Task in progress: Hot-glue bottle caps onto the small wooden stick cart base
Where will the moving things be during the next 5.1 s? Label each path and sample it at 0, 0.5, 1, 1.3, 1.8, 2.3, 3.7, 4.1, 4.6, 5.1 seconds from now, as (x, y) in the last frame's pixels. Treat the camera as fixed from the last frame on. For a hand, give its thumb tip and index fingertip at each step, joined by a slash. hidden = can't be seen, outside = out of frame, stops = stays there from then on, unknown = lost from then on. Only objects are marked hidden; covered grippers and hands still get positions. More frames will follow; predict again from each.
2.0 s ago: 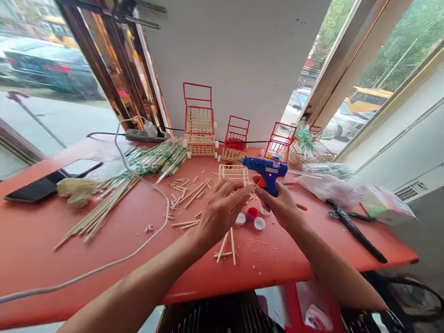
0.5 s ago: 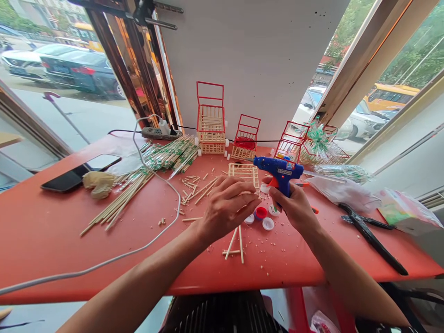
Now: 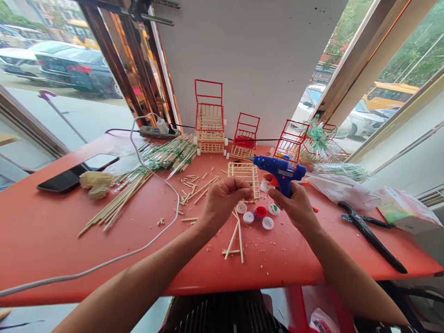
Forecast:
blue hot glue gun: (282, 171) (283, 173) (287, 169) (288, 168) (293, 166) (289, 168) (286, 172) (282, 176) (279, 177) (281, 173)
white bottle cap: (265, 186) (265, 188) (269, 184) (270, 183) (274, 180) (270, 183) (256, 192) (256, 189) (257, 188) (253, 187)
left hand: (256, 189)/(248, 193) (251, 175)/(237, 197) (257, 182)/(241, 198) (248, 174)/(231, 198) (233, 171)/(226, 168) (233, 177)/(230, 171) (258, 196)/(254, 187) (262, 197)/(252, 185) (264, 199)/(253, 185) (262, 195)/(249, 183)
right hand: (265, 188)/(263, 181) (263, 189)/(260, 181) (269, 184)/(267, 181) (271, 183)/(267, 177) (275, 179)/(270, 173) (270, 185)/(270, 185) (277, 184)/(278, 198) (272, 185)/(275, 201) (268, 187)/(271, 202) (272, 183)/(277, 198)

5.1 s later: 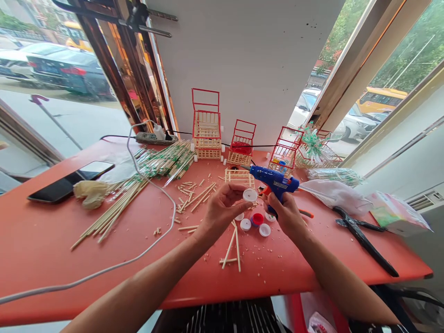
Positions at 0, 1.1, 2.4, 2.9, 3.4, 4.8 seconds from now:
left hand: (258, 204)/(245, 191) (257, 204)/(249, 193) (260, 211)/(251, 195) (260, 212)/(250, 195) (261, 213)/(252, 196) (259, 204)/(248, 194)
right hand: (267, 191)/(273, 205) (271, 187)/(272, 199) (273, 187)/(272, 198) (276, 185)/(275, 196) (273, 187)/(271, 197) (270, 192)/(268, 202)

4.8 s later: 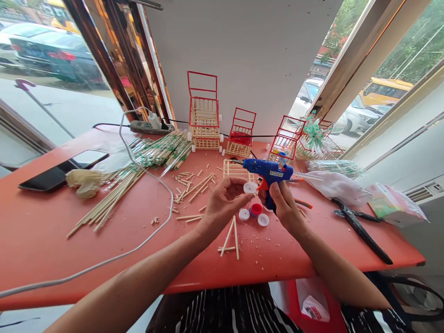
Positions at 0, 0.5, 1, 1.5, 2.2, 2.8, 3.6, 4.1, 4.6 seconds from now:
blue hot glue gun: (272, 172) (270, 174) (273, 173) (271, 172) (279, 169) (282, 171) (286, 180) (287, 194) (276, 198)
white bottle cap: (250, 188) (248, 185) (247, 186) (249, 187) (246, 185) (250, 190) (262, 211) (261, 227) (254, 229)
left hand: (258, 194)/(247, 184) (254, 190)/(244, 183) (252, 191)/(243, 182) (252, 192)/(245, 183) (253, 191)/(242, 181) (250, 195)/(249, 182) (262, 216)/(260, 207) (255, 231)/(262, 224) (253, 231)/(253, 230)
right hand: (270, 181)/(267, 192) (268, 185)/(267, 195) (270, 183)/(267, 195) (268, 181)/(267, 193) (277, 179)/(274, 191) (280, 181)/(276, 193) (291, 190)/(289, 201) (289, 204)/(282, 215) (278, 208)/(277, 218)

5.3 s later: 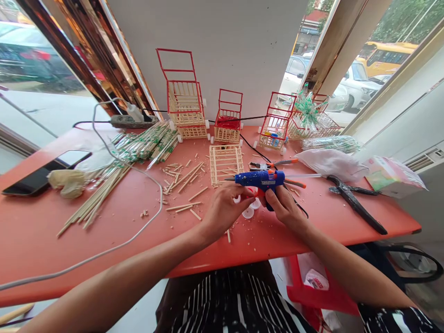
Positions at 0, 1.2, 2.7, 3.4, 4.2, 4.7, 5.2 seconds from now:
blue hot glue gun: (264, 180) (290, 165) (291, 163) (270, 153) (281, 153) (294, 147) (296, 143)
white bottle cap: (248, 212) (246, 210) (248, 205) (250, 176) (259, 173) (270, 166) (272, 163)
left hand: (251, 197)/(254, 197) (244, 200)/(248, 204) (246, 192)/(248, 199) (248, 165)/(249, 170) (233, 161)/(235, 171) (210, 133)/(203, 156) (193, 152)/(199, 149)
right hand: (265, 188)/(266, 201) (291, 173)/(284, 182) (278, 173)/(275, 180) (258, 168)/(263, 172) (268, 171)/(269, 177) (279, 165)/(280, 167) (278, 164)/(282, 163)

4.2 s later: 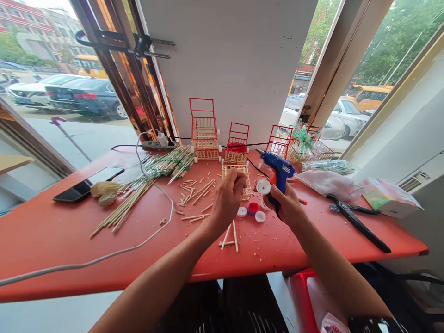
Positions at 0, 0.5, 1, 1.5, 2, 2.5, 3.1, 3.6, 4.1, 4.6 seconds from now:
blue hot glue gun: (280, 170) (289, 166) (291, 164) (285, 168) (286, 167) (289, 167) (290, 167) (286, 167) (300, 161) (305, 158)
white bottle cap: (263, 187) (272, 181) (273, 179) (267, 182) (269, 182) (271, 183) (271, 181) (268, 181) (284, 172) (289, 170)
left hand: (242, 177)/(243, 185) (226, 156)/(218, 173) (208, 170)/(214, 168) (261, 195)/(258, 178) (238, 172)/(232, 173) unknown
right hand: (270, 184)/(271, 191) (278, 179)/(279, 183) (278, 178)/(282, 180) (271, 181)/(275, 184) (274, 180)/(278, 184) (276, 182)/(276, 182) (276, 182)/(276, 181) (270, 181)/(275, 182) (284, 174)/(287, 172) (285, 173)/(291, 170)

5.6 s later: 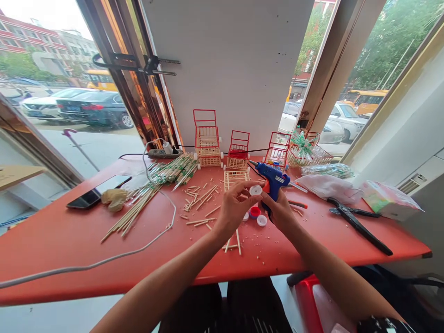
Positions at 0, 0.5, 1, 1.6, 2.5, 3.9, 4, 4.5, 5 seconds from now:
blue hot glue gun: (273, 179) (272, 159) (266, 181) (256, 179) (253, 183) (259, 179) (259, 180) (261, 180) (264, 175)
white bottle cap: (255, 191) (231, 187) (226, 191) (231, 193) (237, 194) (243, 193) (243, 193) (244, 193) (248, 188)
left hand: (265, 193)/(260, 188) (239, 194)/(234, 186) (229, 193)/(228, 185) (232, 190)/(231, 194) (240, 196)/(242, 191) (231, 194)/(229, 194) (230, 193)/(227, 194) (225, 185)/(215, 194) (218, 179)/(209, 192)
right hand: (259, 191)/(263, 193) (258, 168)/(262, 172) (251, 190)/(253, 193) (245, 186)/(248, 191) (238, 194)/(244, 197) (242, 194)/(251, 197) (242, 194)/(251, 197) (243, 194)/(250, 196) (249, 185)/(256, 189)

